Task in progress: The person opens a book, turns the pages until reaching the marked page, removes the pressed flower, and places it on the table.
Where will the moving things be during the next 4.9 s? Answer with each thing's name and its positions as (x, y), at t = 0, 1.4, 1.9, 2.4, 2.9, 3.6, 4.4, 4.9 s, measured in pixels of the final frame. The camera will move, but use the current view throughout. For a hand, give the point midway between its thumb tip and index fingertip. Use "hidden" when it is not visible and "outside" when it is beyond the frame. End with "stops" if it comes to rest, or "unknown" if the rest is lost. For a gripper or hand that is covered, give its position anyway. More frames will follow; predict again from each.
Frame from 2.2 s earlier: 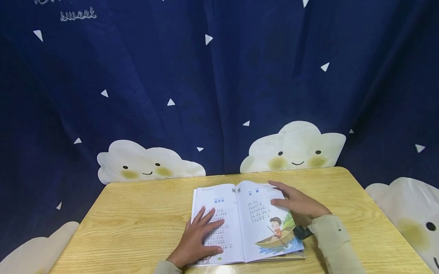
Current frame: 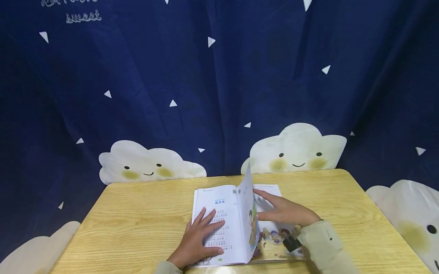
right hand: (256, 201) (231, 215) (226, 219) (223, 223) unknown

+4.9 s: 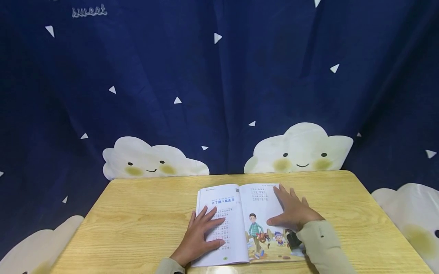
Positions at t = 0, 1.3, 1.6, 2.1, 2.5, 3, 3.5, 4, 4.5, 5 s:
right hand: (272, 204) (273, 205) (273, 205) (272, 204) (270, 202) (270, 202) (271, 202) (268, 199) (268, 199) (269, 194)

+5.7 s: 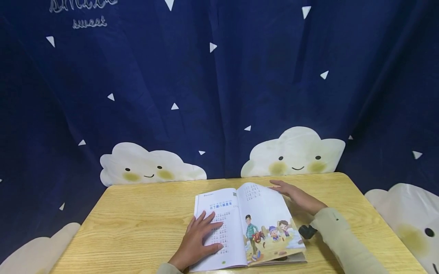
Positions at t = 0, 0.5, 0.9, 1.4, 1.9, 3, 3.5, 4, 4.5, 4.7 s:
right hand: (274, 184) (279, 184) (282, 185) (272, 189) (251, 210) (234, 224) (230, 228) (230, 227) (244, 211) (262, 204)

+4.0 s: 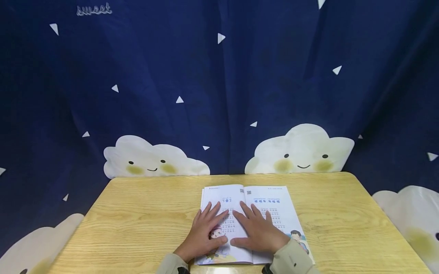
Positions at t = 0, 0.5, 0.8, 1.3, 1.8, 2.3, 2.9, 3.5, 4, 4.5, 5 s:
right hand: (234, 225) (248, 209) (266, 202) (275, 204) (275, 204) (276, 204) (276, 205) (276, 199) (281, 188) (289, 190) (286, 189)

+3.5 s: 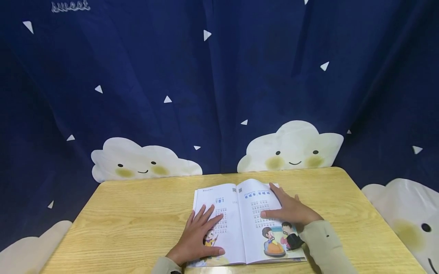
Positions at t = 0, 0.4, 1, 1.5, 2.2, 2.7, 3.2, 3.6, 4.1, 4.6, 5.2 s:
right hand: (268, 197) (273, 186) (281, 187) (278, 187) (280, 182) (260, 198) (240, 214) (236, 217) (231, 222) (229, 224) (228, 225)

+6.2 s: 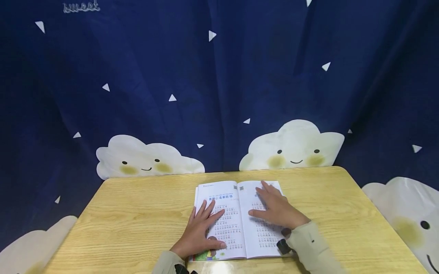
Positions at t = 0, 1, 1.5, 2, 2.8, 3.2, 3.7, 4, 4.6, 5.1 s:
right hand: (254, 199) (274, 197) (273, 197) (273, 192) (281, 186) (281, 187) (281, 183) (279, 183) (257, 199) (242, 209)

